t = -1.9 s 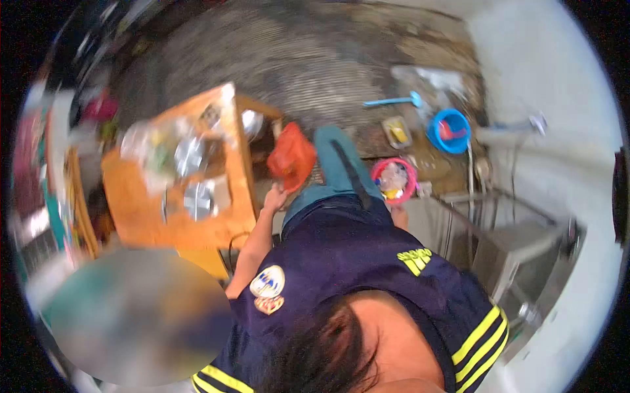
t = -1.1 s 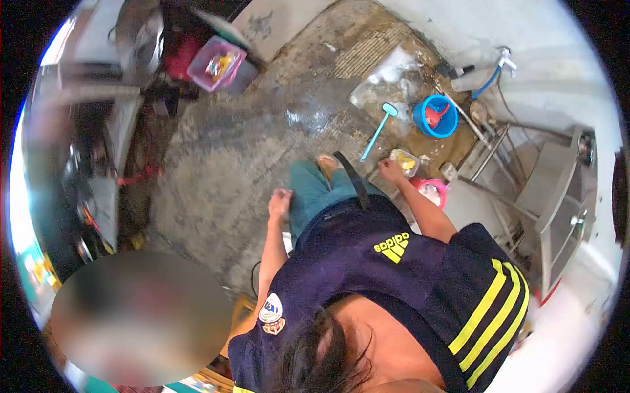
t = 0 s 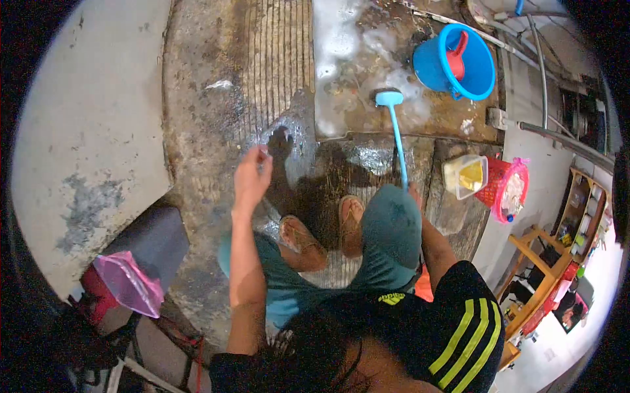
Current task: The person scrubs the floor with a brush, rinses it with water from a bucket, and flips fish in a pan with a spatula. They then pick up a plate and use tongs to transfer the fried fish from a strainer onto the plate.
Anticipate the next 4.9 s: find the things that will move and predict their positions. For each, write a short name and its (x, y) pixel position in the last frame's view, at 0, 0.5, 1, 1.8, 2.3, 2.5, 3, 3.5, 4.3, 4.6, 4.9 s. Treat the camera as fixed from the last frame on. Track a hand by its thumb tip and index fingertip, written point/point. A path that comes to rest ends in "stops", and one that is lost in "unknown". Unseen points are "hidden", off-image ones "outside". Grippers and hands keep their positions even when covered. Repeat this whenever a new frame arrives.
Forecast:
light blue long-handled scrub brush: (398, 138) (386, 160) (350, 146) (366, 138) (354, 145) (357, 143) (370, 132) (363, 135) (363, 146) (410, 152) (402, 135)
left hand: (269, 158)/(266, 149) (240, 142)/(237, 137) (241, 142)/(236, 137) (244, 140)/(238, 135) (256, 137)/(249, 130) (260, 137)/(254, 130) (249, 145)/(242, 139) (262, 138)/(255, 132) (269, 136)/(262, 129) (264, 135)/(256, 128) (274, 132)/(268, 123)
right hand: (398, 189)/(410, 181) (424, 207)/(422, 196) (394, 195)/(392, 189) (398, 175)/(396, 164) (391, 193)/(393, 185) (394, 189)/(398, 182) (398, 166)/(397, 155) (391, 167)/(392, 160) (399, 179)/(398, 171) (435, 189)/(435, 181) (418, 173)/(422, 165)

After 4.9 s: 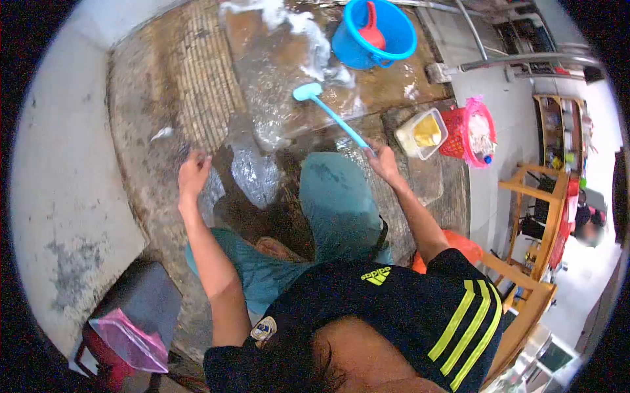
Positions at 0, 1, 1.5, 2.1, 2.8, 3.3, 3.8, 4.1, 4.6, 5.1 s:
light blue long-handled scrub brush: (338, 119) (420, 73) (436, 88) (360, 98) (327, 80) (327, 1) (316, 29) (333, 26) (306, 43) (331, 31)
left hand: (209, 157)/(203, 152) (203, 195)/(196, 190) (207, 180)/(200, 175) (207, 159)/(201, 156) (193, 172)/(186, 169) (189, 223)/(181, 218) (196, 193)/(187, 188) stops
right hand: (367, 150)/(369, 141) (428, 86)/(426, 81) (445, 103)/(445, 106) (385, 103)/(391, 108) (358, 95)/(356, 85) (322, 15)/(328, 12) (336, 57)/(339, 46) (331, 44)/(341, 40) (320, 65)/(323, 55) (325, 52)/(332, 47)

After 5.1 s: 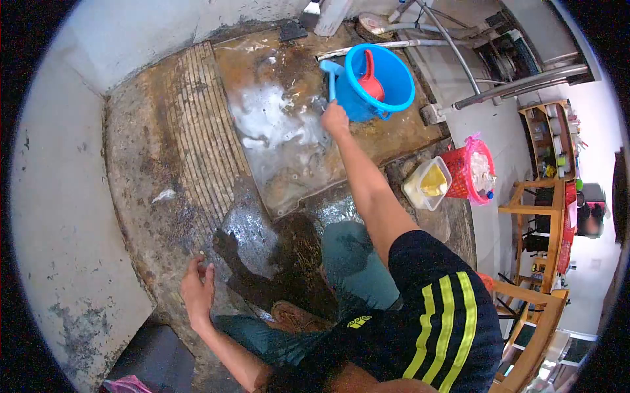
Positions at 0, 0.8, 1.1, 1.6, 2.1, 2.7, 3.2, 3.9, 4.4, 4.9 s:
light blue long-handled scrub brush: (333, 86) (266, 56) (316, 104) (324, 143) (356, 189) (318, 203) (343, 170) (347, 184) stops
red plastic water dipper: (370, 84) (370, 84) (370, 84) (370, 84) (370, 84) (370, 84) (370, 84) (362, 86) (360, 93) (385, 40)
left hand: (209, 268)/(200, 261) (206, 288)/(195, 284) (206, 284)/(196, 279) (212, 264)/(203, 257) (213, 257)/(204, 252) (215, 253)/(206, 248) (215, 256)/(206, 251) (217, 288)/(209, 283) (176, 194)/(169, 186) (263, 64)/(267, 69)
right hand: (329, 111)/(335, 104) (278, 75)/(280, 68) (339, 125)/(335, 111) (354, 175)/(347, 158) (410, 215)/(398, 203) (379, 231)/(374, 215) (381, 214)/(383, 189) (377, 57)/(363, 65) (355, 83)/(352, 83) (369, 59)/(371, 63)

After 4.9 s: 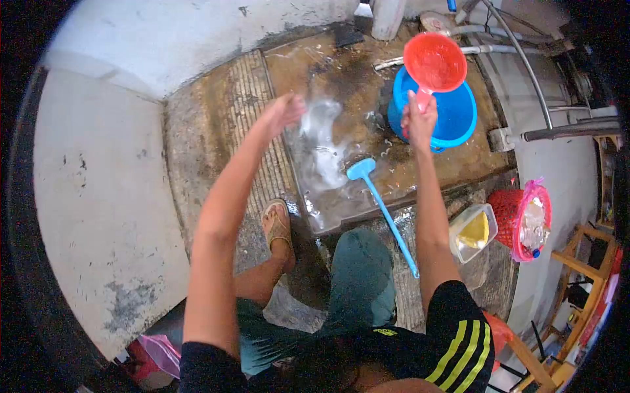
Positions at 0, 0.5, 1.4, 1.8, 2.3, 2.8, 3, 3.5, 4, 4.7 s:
light blue long-handled scrub brush: (387, 214) (387, 214) (383, 198) (384, 213) (402, 186) (357, 39) (334, 18) (331, 33) stops
red plastic water dipper: (434, 64) (391, 41) (390, 79) (466, 111) (399, 109) (256, 87) (233, 83) (276, 104) (328, 119) (353, 88)
left hand: (294, 98)/(302, 99) (355, 73)/(365, 70) (377, 103)/(367, 108) (436, 127)/(423, 126) (364, 126)/(362, 133) (264, 128)/(263, 134) (250, 123)/(250, 131) (292, 147)/(287, 142) (318, 168)/(315, 158) (342, 142)/(333, 132)
right hand: (410, 94)/(415, 98) (360, 68)/(374, 69) (387, 191)/(395, 178) (408, 258)/(415, 255) (439, 213)/(444, 203) (370, 5)/(365, 5) outside (332, 122)/(322, 120) (347, 139)/(343, 139) (349, 125)/(333, 119)

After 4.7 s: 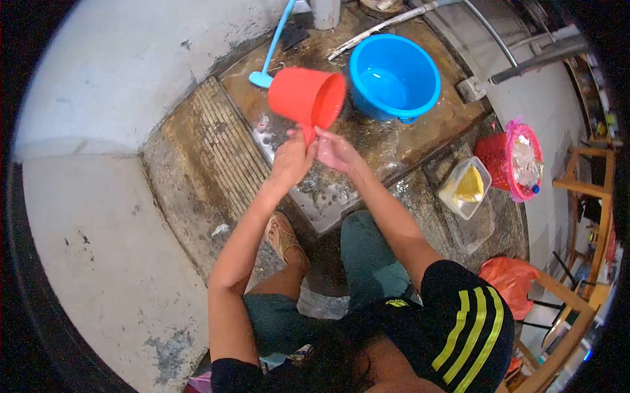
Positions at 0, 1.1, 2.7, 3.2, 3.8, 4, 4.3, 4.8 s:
left hand: (315, 144)/(305, 137) (64, 160)/(86, 141) outside outside outside outside outside outside
right hand: (317, 127)/(301, 125) (26, 233)/(47, 211) outside outside outside outside outside outside

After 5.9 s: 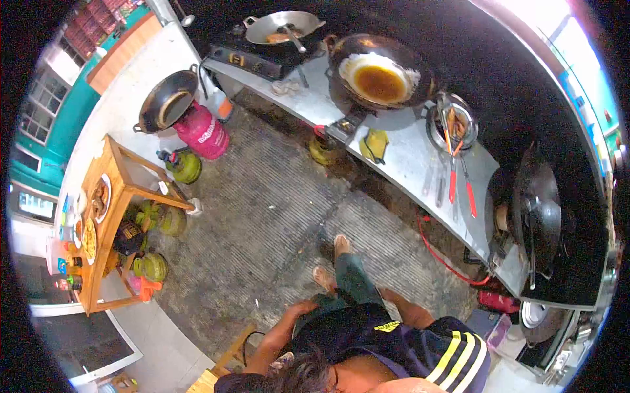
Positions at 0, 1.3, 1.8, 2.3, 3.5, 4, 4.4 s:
metal spatula: (293, 37) (276, 28) (284, 9) outside (278, 24) (286, 26) (284, 27)
left hand: (315, 308)/(317, 303) (193, 165)/(195, 168) (227, 181)/(231, 185) (225, 149)/(227, 153) (219, 153)/(222, 157) (219, 162)/(224, 165) (219, 153)/(222, 157)
right hand: (370, 278)/(376, 273) (292, 50)/(297, 37) (307, 15)/(310, 12) outside (292, 30)/(298, 33) (301, 32)/(306, 32) (302, 32)/(307, 33)

